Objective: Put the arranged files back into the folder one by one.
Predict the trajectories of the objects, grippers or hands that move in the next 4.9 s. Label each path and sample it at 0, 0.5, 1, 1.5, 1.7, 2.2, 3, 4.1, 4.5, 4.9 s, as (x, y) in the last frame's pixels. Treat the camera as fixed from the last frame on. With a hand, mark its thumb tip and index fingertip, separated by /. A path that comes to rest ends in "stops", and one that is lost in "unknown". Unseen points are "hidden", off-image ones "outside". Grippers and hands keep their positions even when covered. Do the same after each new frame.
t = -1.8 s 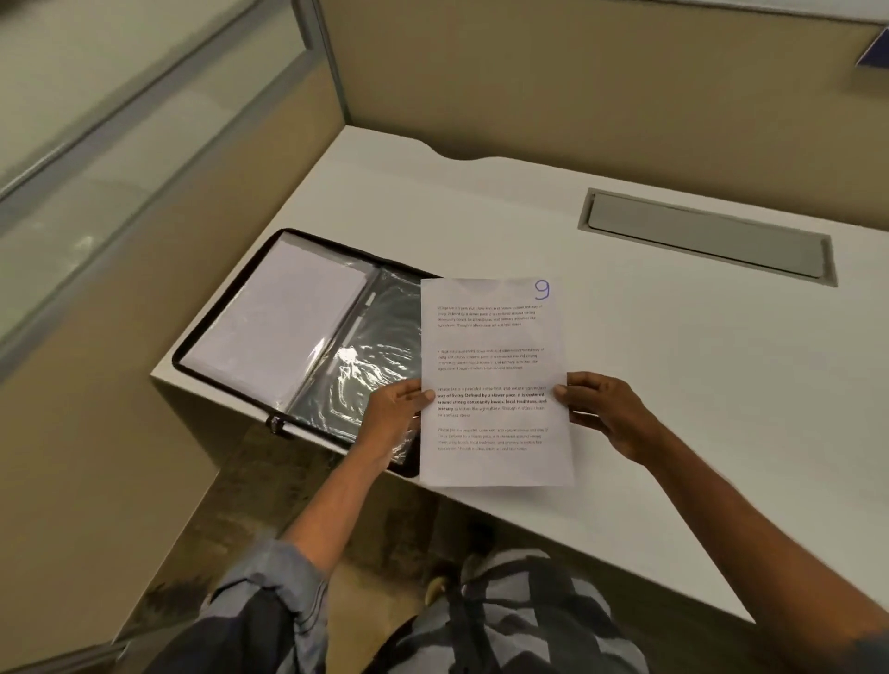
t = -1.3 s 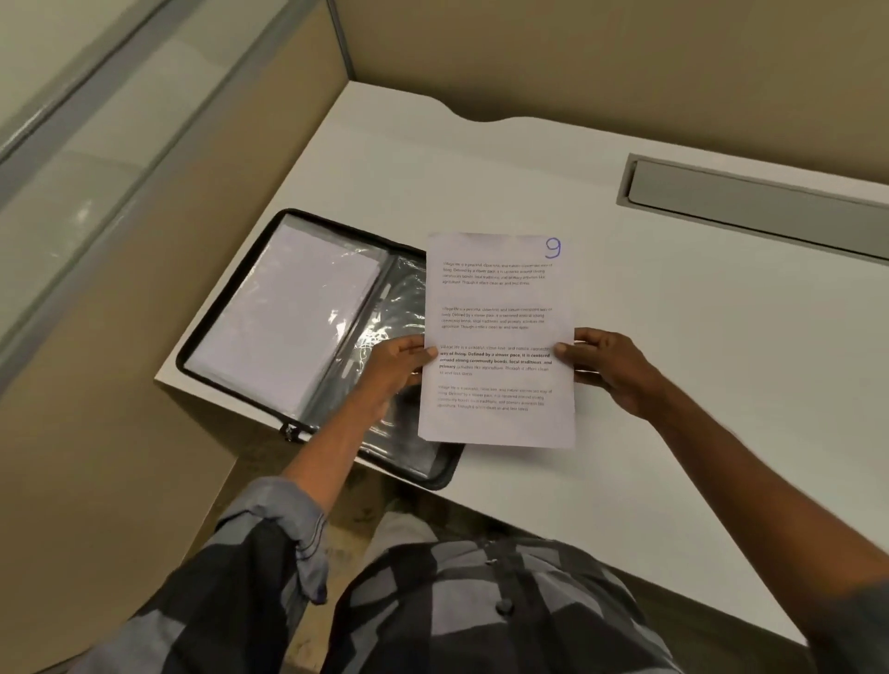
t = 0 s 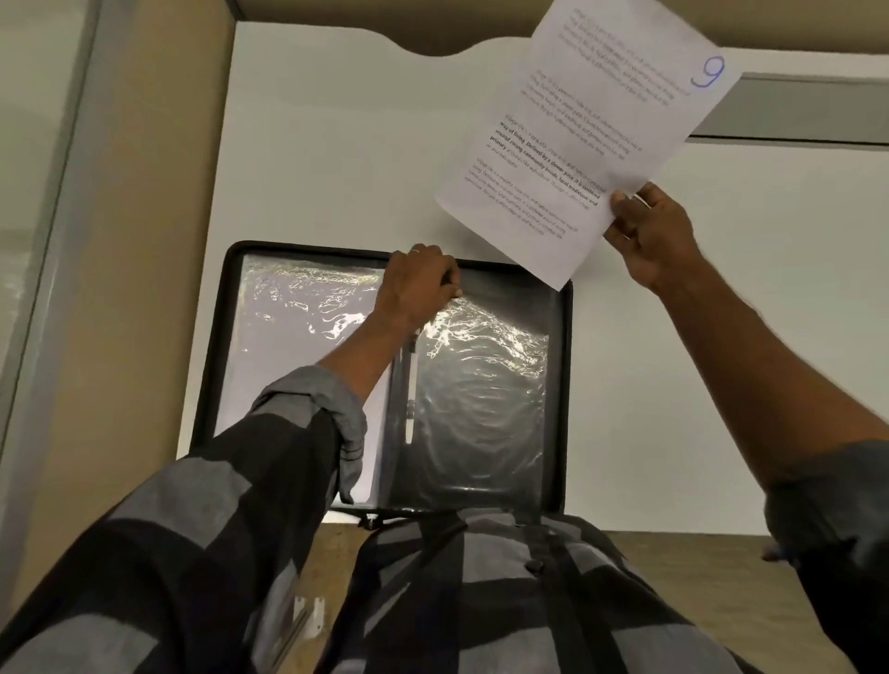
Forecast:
printed sheet numbered 9: (583, 132) (545, 116) (514, 162) (510, 180) (511, 182) (502, 195) (481, 220) (468, 344) (464, 390) (460, 402)
left hand: (460, 286)/(452, 285) (453, 289)/(447, 289) (456, 289)/(442, 283) (454, 302)/(439, 255) (445, 298)/(436, 233) (435, 294)/(422, 280) (430, 247)/(418, 221) (459, 388)/(460, 341) (475, 432)/(468, 379) (485, 445)/(477, 389)
right hand: (610, 202)/(612, 182) (561, 190)/(563, 178) (554, 221)/(550, 208) (554, 215)/(549, 203) (553, 218)/(547, 205) (549, 223)/(541, 209) (549, 188)/(550, 173) (464, 270)/(453, 270) (465, 318)/(463, 316) (453, 308)/(453, 311)

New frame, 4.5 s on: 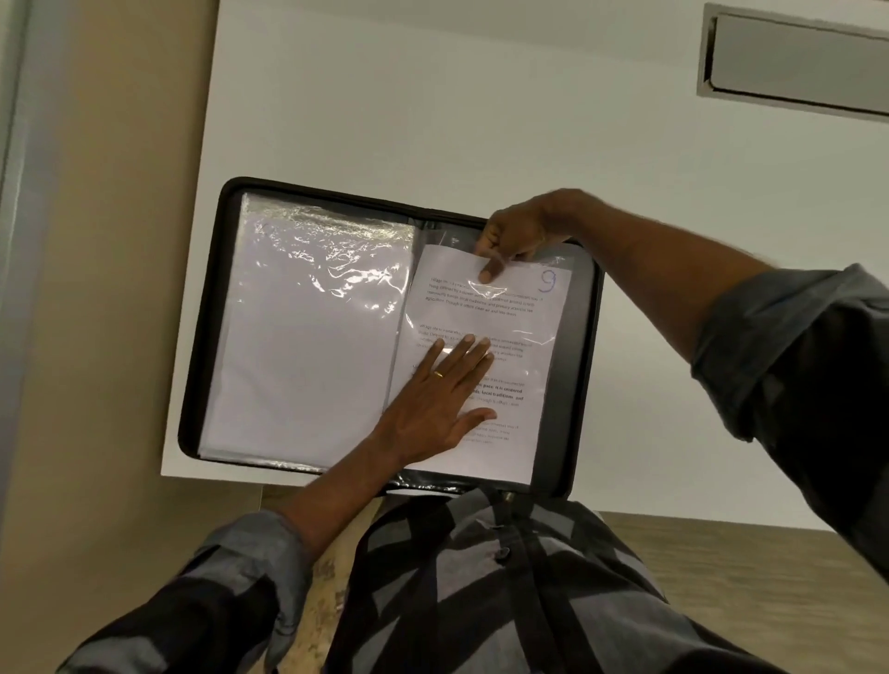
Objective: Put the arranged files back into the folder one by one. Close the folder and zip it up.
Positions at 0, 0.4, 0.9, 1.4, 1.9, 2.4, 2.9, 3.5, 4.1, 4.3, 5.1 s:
printed sheet numbered 9: (481, 364) (475, 375) (485, 380) (477, 386) (349, 374) (304, 357) (308, 359) hidden hidden hidden hidden
left hand: (490, 410)/(487, 353) (498, 423)/(495, 364) (530, 460)/(528, 400) (507, 450)/(511, 406) (308, 468)/(282, 409) (243, 451)/(213, 415) (235, 421)/(219, 402) (432, 528)/(417, 455) (360, 466)/(339, 411) (326, 457)/(307, 406) (236, 427)/(208, 394)
right hand: (489, 287)/(487, 285) (476, 274)/(476, 278) (570, 308)/(564, 281) (532, 431)/(549, 384) (352, 495)/(356, 419) (330, 458)/(326, 402) (313, 449)/(326, 395) (413, 427)/(430, 360) (483, 466)/(501, 412) (427, 480)/(441, 425) (312, 464)/(310, 408)

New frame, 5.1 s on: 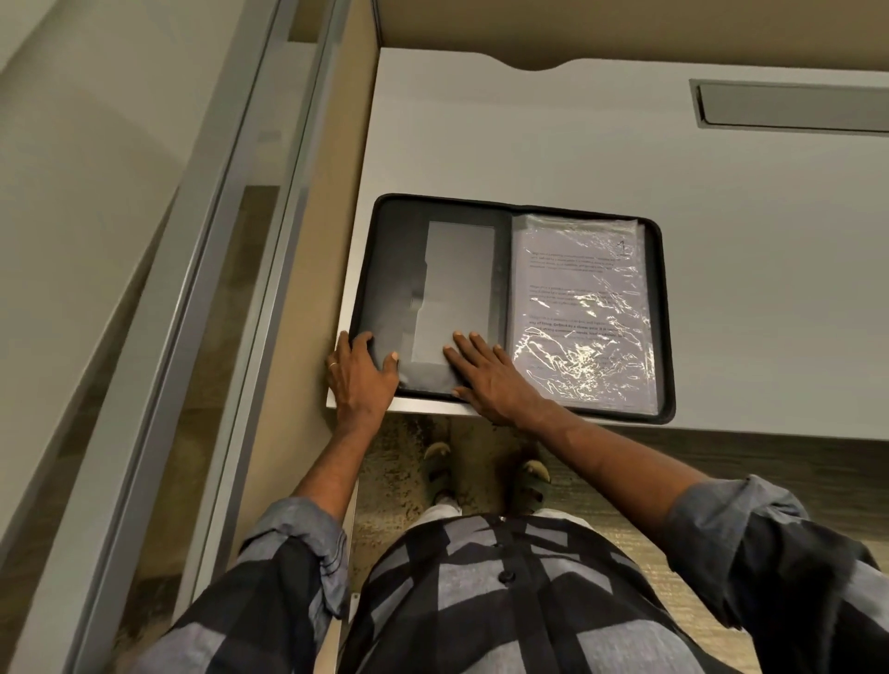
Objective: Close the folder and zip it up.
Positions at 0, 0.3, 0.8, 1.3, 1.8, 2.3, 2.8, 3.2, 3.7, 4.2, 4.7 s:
maroon zip folder with clear sleeves: (508, 306) (525, 301) (558, 291) (657, 278) (649, 298) (648, 303) (637, 303) (630, 302) (630, 303) (623, 302) (628, 292)
left hand: (394, 357)/(369, 337) (398, 342)/(371, 319) (472, 278)/(454, 246) (654, 347)/(653, 310) (563, 423)/(577, 372) (532, 437)/(539, 380) (535, 426)/(541, 371) (532, 418)/(547, 368) (515, 419)/(549, 382) (516, 404)/(545, 370) (645, 360)/(625, 301)
right hand: (453, 388)/(450, 343) (472, 383)/(467, 338) (506, 339)/(510, 286) (670, 352)/(676, 301) (685, 393)/(682, 361) (584, 442)/(581, 416) (549, 424)/(563, 411) (555, 422)/(564, 407) (596, 413)/(591, 405) (698, 419)/(700, 410) (711, 410)/(724, 411)

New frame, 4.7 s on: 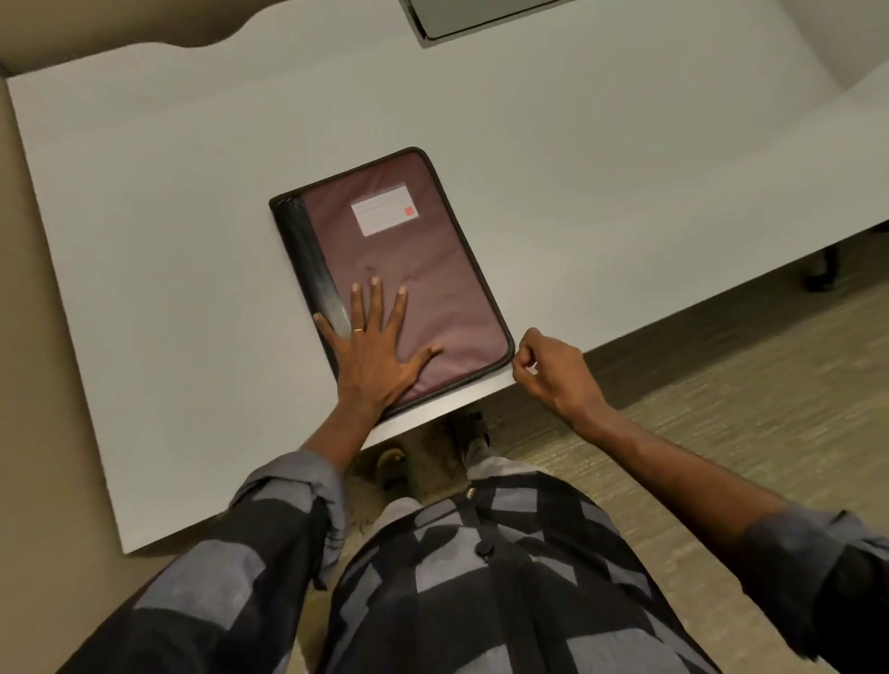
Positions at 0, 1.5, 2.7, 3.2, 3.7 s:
maroon zip folder with clear sleeves: (393, 278) (393, 275) (393, 288) (205, 330) (169, 362)
left hand: (437, 343)/(397, 287) (442, 346)/(402, 291) (319, 313)/(302, 307) (110, 359)/(109, 351) (120, 393)/(83, 385)
right hand: (518, 361)/(525, 360) (289, 170)/(289, 180) (467, 276)/(469, 261) (297, 324)/(301, 311) (255, 349)/(261, 334)

